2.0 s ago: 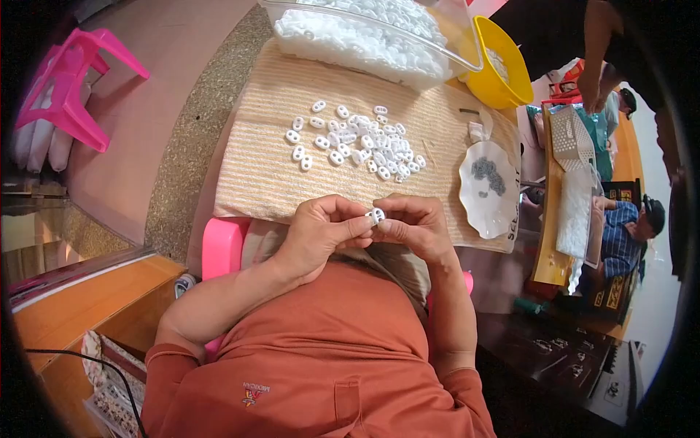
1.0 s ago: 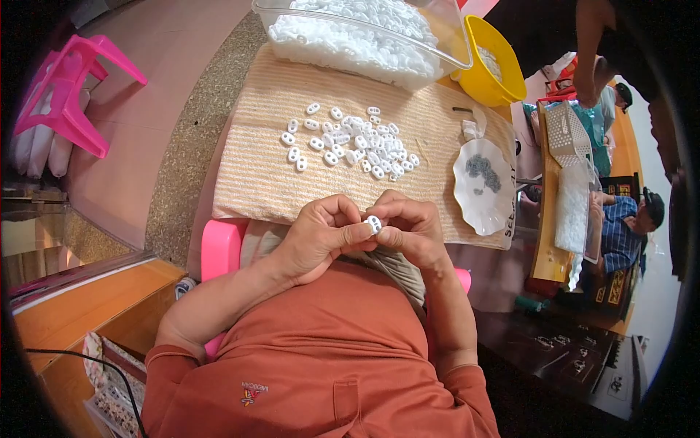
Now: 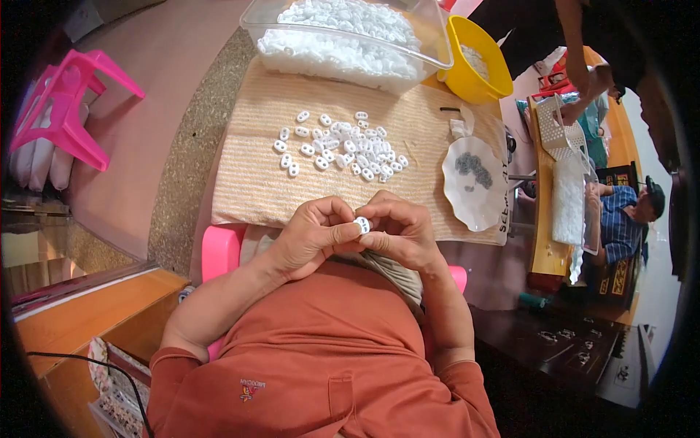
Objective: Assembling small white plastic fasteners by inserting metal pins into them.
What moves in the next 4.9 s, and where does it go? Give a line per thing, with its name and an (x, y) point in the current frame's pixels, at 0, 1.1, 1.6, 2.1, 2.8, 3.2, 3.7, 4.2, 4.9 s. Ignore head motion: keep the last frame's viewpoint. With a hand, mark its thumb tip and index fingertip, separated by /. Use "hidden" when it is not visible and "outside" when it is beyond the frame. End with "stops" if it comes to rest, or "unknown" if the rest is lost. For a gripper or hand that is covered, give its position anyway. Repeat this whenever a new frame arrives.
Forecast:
white two-hole fastener shell: (362, 226) (385, 196) (384, 193) (389, 188) (424, 176) (525, 70) hidden hidden hidden
left hand: (353, 227)/(351, 221) outside unknown
right hand: (364, 240)/(359, 215) (382, 207)/(384, 185) (379, 203)/(382, 181) (388, 199)/(390, 181) (420, 185)/(426, 168) (523, 76)/(529, 69) (446, 138)/(446, 128) (399, 175)/(400, 164) (406, 173)/(406, 169)

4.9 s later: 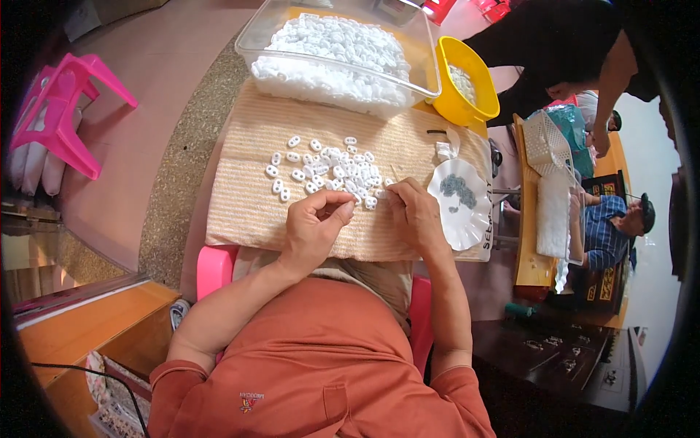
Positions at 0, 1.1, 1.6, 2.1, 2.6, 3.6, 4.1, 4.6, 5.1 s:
left hand: (350, 207)/(352, 202) (364, 218)/(365, 210) (356, 211)/(358, 205) (355, 213)/(358, 204) (356, 216)/(360, 205) (357, 220)/(362, 214) (362, 220)/(364, 223) (358, 215)/(360, 219) (357, 213)/(361, 217)
right hand: (393, 196)/(393, 192) (370, 217)/(366, 213) (384, 209)/(381, 204) (386, 209)/(385, 198) (385, 209)/(385, 201) (382, 213)/(381, 209) (372, 225)/(371, 218) (366, 224)/(371, 218) (363, 226)/(369, 219)

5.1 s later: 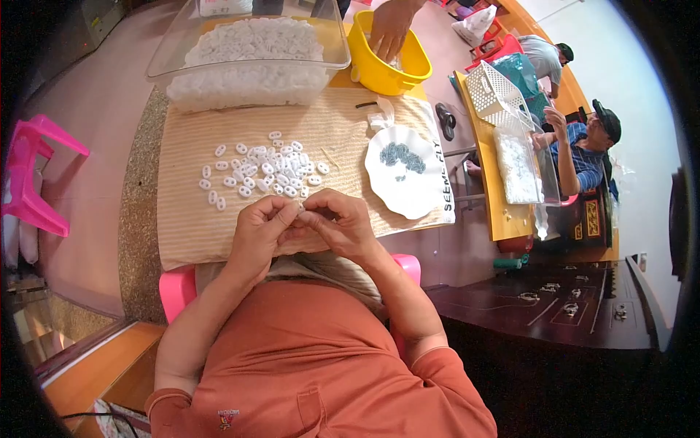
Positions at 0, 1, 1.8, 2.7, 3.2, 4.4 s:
small white plastic fastener insert: (301, 207) (303, 207) (306, 219) (310, 218) stops
left hand: (293, 206)/(299, 209) (293, 208)/(302, 203) (298, 216)/(299, 214) (303, 222)/(307, 211) stops
right hand: (304, 217)/(308, 209) (312, 214)/(314, 207) (314, 223)/(312, 215) (389, 168)/(389, 158) (390, 162)/(388, 158) (391, 175)/(391, 168)

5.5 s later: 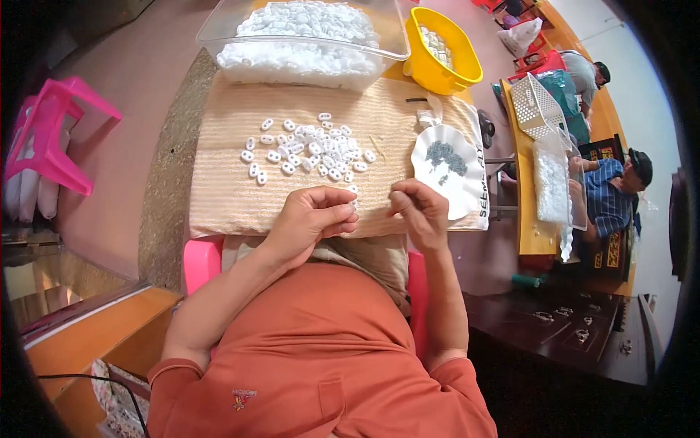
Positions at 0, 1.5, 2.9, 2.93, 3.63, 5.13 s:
tiny metal spring pin: (390, 194) (360, 212) (360, 213) (360, 213) (362, 215) hidden
left hand: (347, 208)/(351, 198) (348, 210)/(353, 203) (351, 214)/(356, 208) (351, 215)/(356, 208) (351, 215)/(357, 207) (359, 215)/(364, 207)
right hand: (397, 194)/(394, 190) (366, 213)/(362, 211) (365, 215)/(362, 214) (365, 215)/(362, 214) (369, 214)/(361, 212) (375, 210)/(372, 217)

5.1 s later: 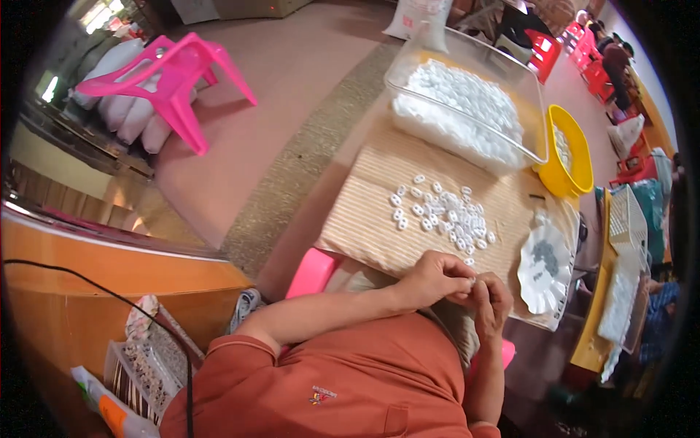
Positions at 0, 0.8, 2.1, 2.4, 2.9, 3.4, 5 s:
small white plastic fastener insert: (472, 283) (469, 280) (467, 265) (466, 266) (465, 266) (466, 266) (465, 271)
white two-hole fastener shell: (482, 244) (482, 244) hidden (491, 251) (480, 267) (473, 269) (476, 271)
left hand: (469, 282)/(474, 277) (468, 281)/(472, 276) (461, 265)/(464, 260) (462, 266)/(465, 259) (462, 265)/(464, 260) (460, 264)/(464, 257) (461, 271)/(464, 266)
right hand: (480, 282)/(476, 287) (475, 278)/(469, 283) (487, 251)/(488, 241) (483, 251)/(488, 245) (484, 267)/(482, 262) (472, 276)/(469, 264) (474, 281)/(474, 263)

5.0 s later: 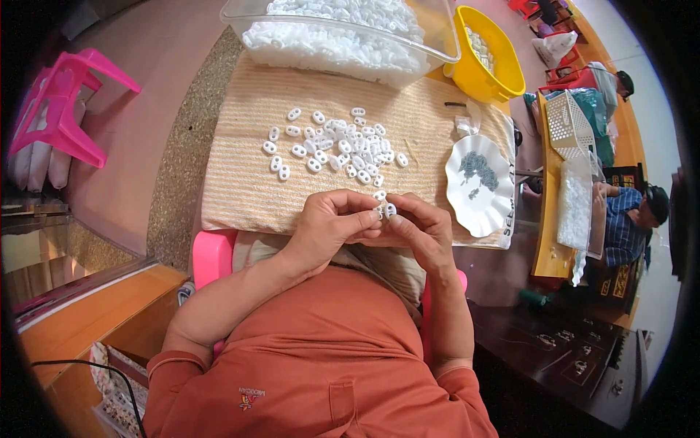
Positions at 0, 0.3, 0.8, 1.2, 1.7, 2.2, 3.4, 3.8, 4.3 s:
white two-hole fastener shell: (390, 210) (387, 213) (387, 215) (386, 218) (385, 220) (384, 224) (383, 228) (383, 233) (383, 226)
right hand: (394, 220)/(388, 199) (390, 222)/(384, 202) (391, 222)/(384, 202) (390, 225)/(381, 206) (389, 228)/(380, 209) (388, 232)/(380, 213) (384, 239)/(379, 218) (383, 243)/(380, 221) (381, 237)/(380, 215)

